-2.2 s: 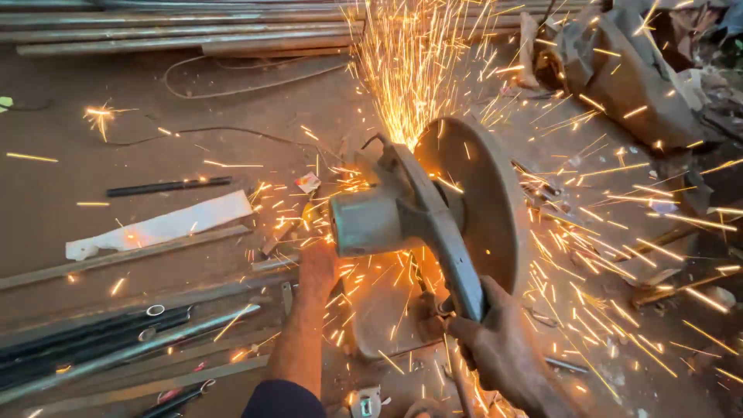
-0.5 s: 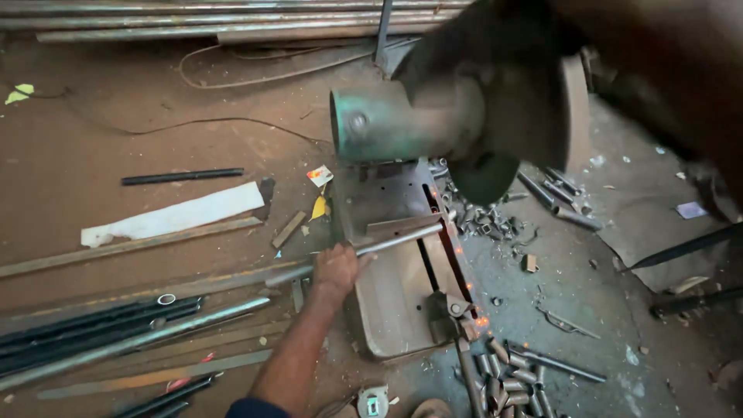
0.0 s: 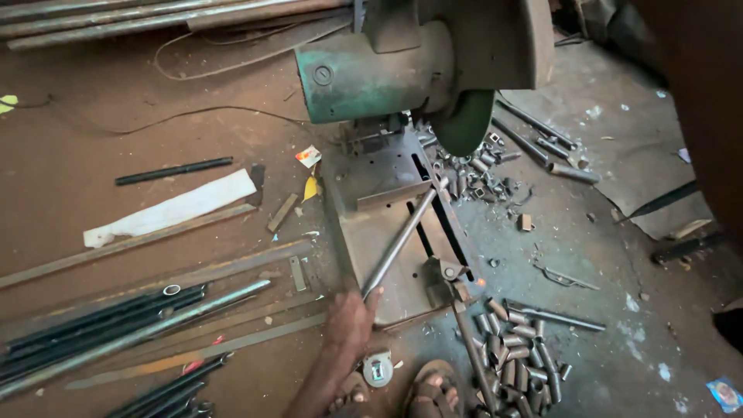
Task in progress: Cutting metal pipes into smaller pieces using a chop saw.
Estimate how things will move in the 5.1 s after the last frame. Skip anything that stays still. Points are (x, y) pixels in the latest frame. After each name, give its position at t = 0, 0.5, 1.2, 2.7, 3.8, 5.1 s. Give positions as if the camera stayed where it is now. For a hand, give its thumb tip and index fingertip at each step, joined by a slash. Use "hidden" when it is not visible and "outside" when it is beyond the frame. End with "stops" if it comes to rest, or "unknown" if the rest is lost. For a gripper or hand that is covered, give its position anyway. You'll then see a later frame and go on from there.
chop saw with green motor: (436, 79) (438, 79) (417, 186) (420, 186) (421, 195) (525, 104)
silver steel pipe: (392, 253) (399, 257) (389, 275) (386, 270) (382, 279) (517, 271)
left hand: (376, 289)/(354, 294) (387, 300)/(374, 317) (388, 301)/(380, 319) (384, 296)/(367, 313) (376, 306)/(366, 319) (467, 107)/outside

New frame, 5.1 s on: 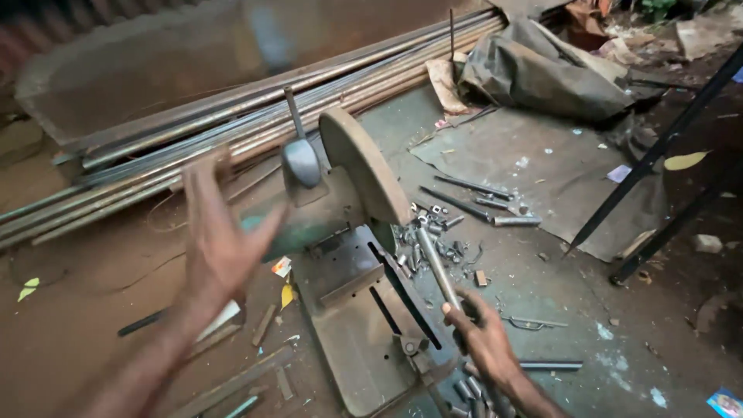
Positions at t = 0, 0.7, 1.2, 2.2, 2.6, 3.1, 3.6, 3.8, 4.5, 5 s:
chop saw with green motor: (331, 192) (331, 161) (344, 170) (341, 169) (336, 175) (331, 173) (326, 177) (324, 177) (316, 181) (313, 183)
silver steel pipe: (447, 290) (439, 249) (462, 299) (495, 281) (499, 280) (502, 267) (501, 268) (498, 268) (518, 266) (449, 275)
left hand: (292, 208)/(242, 155) (332, 154)/(291, 115) (347, 162)/(328, 143) (351, 163)/(344, 144) (347, 166)/(337, 149) (346, 163)/(331, 144) (348, 163)/(341, 151) (349, 163)/(337, 150) (346, 163)/(332, 143) (344, 169)/(330, 147)
right hand: (445, 307)/(449, 291) (430, 250)/(436, 250) (437, 266)/(425, 260) (444, 269)/(435, 242) (450, 260)/(443, 248) (449, 253)/(435, 244) (440, 255)/(430, 245) (438, 252)/(428, 241) (447, 259)/(437, 255) (422, 259)/(424, 253)

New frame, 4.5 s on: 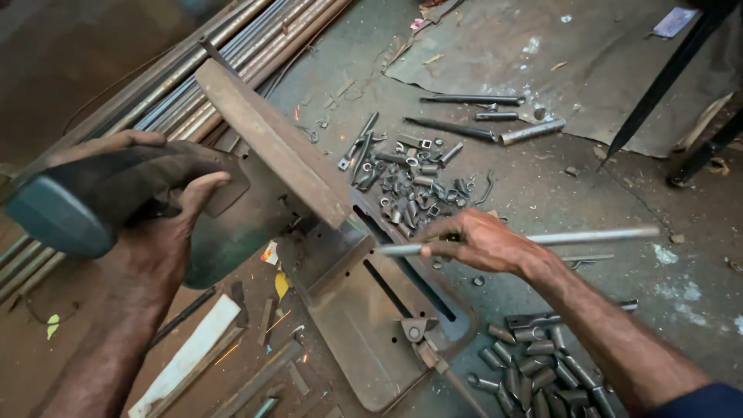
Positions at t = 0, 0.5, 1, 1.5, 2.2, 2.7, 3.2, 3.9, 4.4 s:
chop saw with green motor: (236, 186) (240, 186) (250, 181) (260, 158) (289, 176) stops
silver steel pipe: (517, 242) (427, 268) (451, 298) (445, 316) (310, 409) outside outside outside outside
small round tape measure: hidden hidden hidden hidden outside outside outside outside (332, 417)
left hand: (220, 180)/(188, 159) (226, 186)/(191, 164) (222, 181)/(192, 172) (200, 180)/(128, 141) outside/(310, 417) outside/(334, 411) outside outside (324, 411)/(332, 409)
right hand: (423, 247)/(414, 239) (390, 254)/(395, 242) (408, 248)/(402, 269) (411, 251)/(409, 266) (314, 381)/(316, 380) outside/(398, 410) outside outside (346, 326)/(346, 326)

